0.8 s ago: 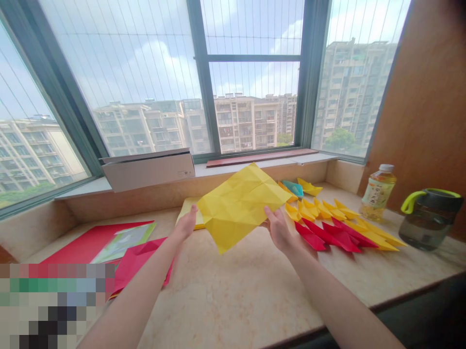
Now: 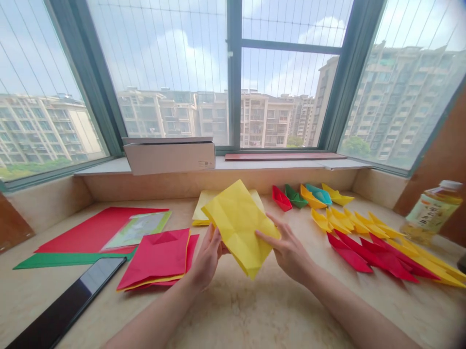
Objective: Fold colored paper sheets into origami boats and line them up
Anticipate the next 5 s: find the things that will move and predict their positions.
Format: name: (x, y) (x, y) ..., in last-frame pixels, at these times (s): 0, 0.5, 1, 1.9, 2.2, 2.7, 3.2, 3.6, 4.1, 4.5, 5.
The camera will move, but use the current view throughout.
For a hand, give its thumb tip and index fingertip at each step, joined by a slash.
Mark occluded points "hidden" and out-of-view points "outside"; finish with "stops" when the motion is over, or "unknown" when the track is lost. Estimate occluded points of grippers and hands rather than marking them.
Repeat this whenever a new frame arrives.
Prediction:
creased yellow paper sheet: (242, 227) (242, 230) (251, 240) (261, 260) (254, 243) (253, 244) (257, 241) (253, 235) (254, 236) (254, 233) (252, 227)
left hand: (222, 228)/(226, 219) (226, 230)/(221, 215) (234, 238)/(232, 224) (241, 245)/(247, 235) (243, 243)/(242, 234) (239, 238)/(244, 232) (243, 244)/(243, 227) (243, 241)/(247, 235) (245, 242)/(243, 236) (243, 242)/(234, 221) (242, 237)/(247, 237)
right hand: (275, 244)/(256, 235) (272, 226)/(267, 214) (267, 229)/(264, 221) (271, 236)/(270, 236) (280, 215)/(265, 214) (268, 227)/(260, 225) (269, 224)/(266, 214) (269, 226)/(260, 227) (269, 226)/(260, 234) (265, 232)/(261, 238) (268, 229)/(258, 236)

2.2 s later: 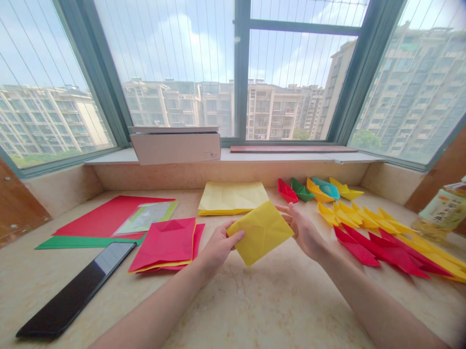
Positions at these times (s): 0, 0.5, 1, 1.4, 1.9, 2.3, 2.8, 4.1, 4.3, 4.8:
creased yellow paper sheet: (259, 233) (258, 234) (262, 231) (258, 225) (259, 226) (259, 223) (258, 217) (252, 208) (251, 203) (269, 242)
left hand: (248, 233)/(247, 223) (244, 227)/(248, 222) (248, 233)/(248, 217) (248, 230)/(251, 225) (250, 232)/(248, 225) (248, 231)/(239, 211) (247, 227)/(252, 227) (240, 224)/(247, 215) (237, 221)/(242, 214) (208, 209)/(231, 201)
right hand: (286, 206)/(271, 205) (273, 218)/(265, 216) (275, 215)/(271, 205) (275, 216)/(265, 217) (275, 217)/(265, 224) (271, 222)/(266, 228) (273, 219)/(263, 226) (292, 204)/(284, 198) (298, 202)/(281, 196) (287, 210)/(279, 202)

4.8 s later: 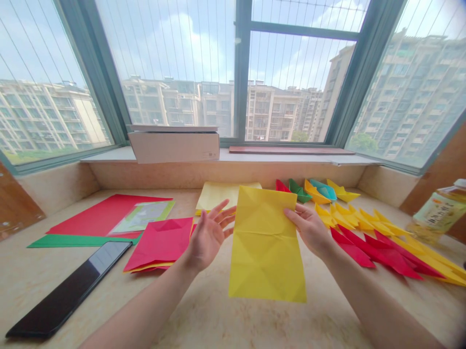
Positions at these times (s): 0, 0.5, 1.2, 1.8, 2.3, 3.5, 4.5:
creased yellow paper sheet: (267, 242) (263, 255) (261, 264) (257, 262) (255, 262) (257, 264) (258, 233)
left hand: (207, 209)/(230, 202) (245, 227)/(248, 220) (239, 224)/(241, 222) (232, 220)/(236, 221) (239, 224)/(235, 216) (241, 225)/(239, 215) (241, 223)/(246, 219)
right hand: (285, 211)/(277, 203) (279, 216)/(271, 223) (275, 220)/(267, 218) (275, 222)/(268, 216) (273, 225)/(265, 218) (273, 224)/(266, 218) (274, 218)/(265, 207)

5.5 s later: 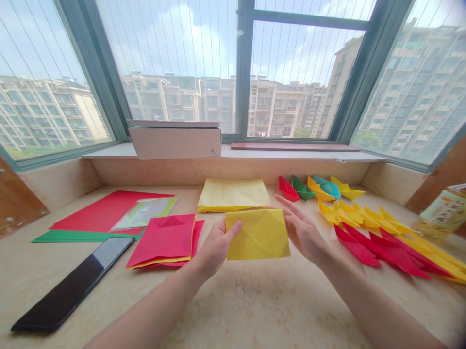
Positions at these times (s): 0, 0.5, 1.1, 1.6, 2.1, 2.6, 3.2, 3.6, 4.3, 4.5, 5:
creased yellow paper sheet: (257, 235) (264, 215) (252, 222) (251, 235) (254, 228) (250, 252) (245, 252) (246, 252) (256, 229) (256, 229) (258, 240)
left hand: (244, 223)/(247, 216) (237, 216)/(233, 206) (239, 218)/(232, 207) (228, 210)/(246, 208) (235, 218)/(234, 206) (238, 240)/(246, 235) (232, 233)/(230, 221) (225, 232)/(221, 231) (231, 217)/(224, 198) (234, 216)/(237, 210) (249, 238)/(256, 235)
right hand: (282, 213)/(275, 197) (287, 209)/(277, 206) (279, 226)/(269, 216) (271, 220)/(271, 211) (274, 223)/(272, 205) (275, 241)/(256, 230) (261, 251)/(255, 239) (261, 249)/(261, 234) (270, 224)/(272, 215) (269, 225)/(271, 218) (267, 230)/(263, 220)

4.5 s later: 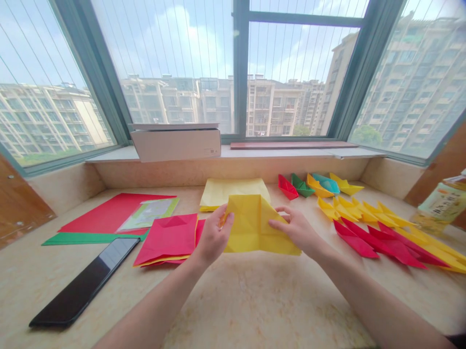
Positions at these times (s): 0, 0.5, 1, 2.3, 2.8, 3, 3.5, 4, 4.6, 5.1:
creased yellow paper sheet: (256, 226) (259, 236) (256, 245) (253, 243) (251, 255) (251, 246) (254, 217) (255, 218) (255, 216) (246, 222)
left hand: (235, 214)/(238, 208) (250, 234)/(257, 231) (252, 240)/(254, 221) (250, 230)/(252, 229) (252, 231)/(256, 222) (247, 221)/(250, 214) (243, 218)/(247, 207) (252, 229)/(251, 221) stops
right hand: (269, 222)/(271, 215) (267, 227)/(263, 217) (267, 234)/(257, 225) (279, 218)/(268, 224) (271, 219)/(268, 226) (275, 212)/(270, 205) (263, 230)/(266, 202) (267, 228)/(266, 205) (266, 227)/(268, 203) (264, 234)/(251, 222)

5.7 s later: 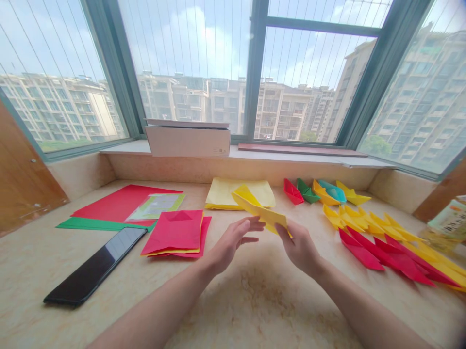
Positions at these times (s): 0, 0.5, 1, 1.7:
creased yellow paper sheet: (261, 210) (256, 235) (248, 222) (247, 212)
left hand: (251, 220)/(262, 219) (247, 215)/(247, 205) (253, 221)/(263, 215) (264, 235)/(267, 217)
right hand: (276, 225)/(266, 217) (267, 236)/(258, 232) (274, 240)/(270, 216) (262, 242)/(254, 221)

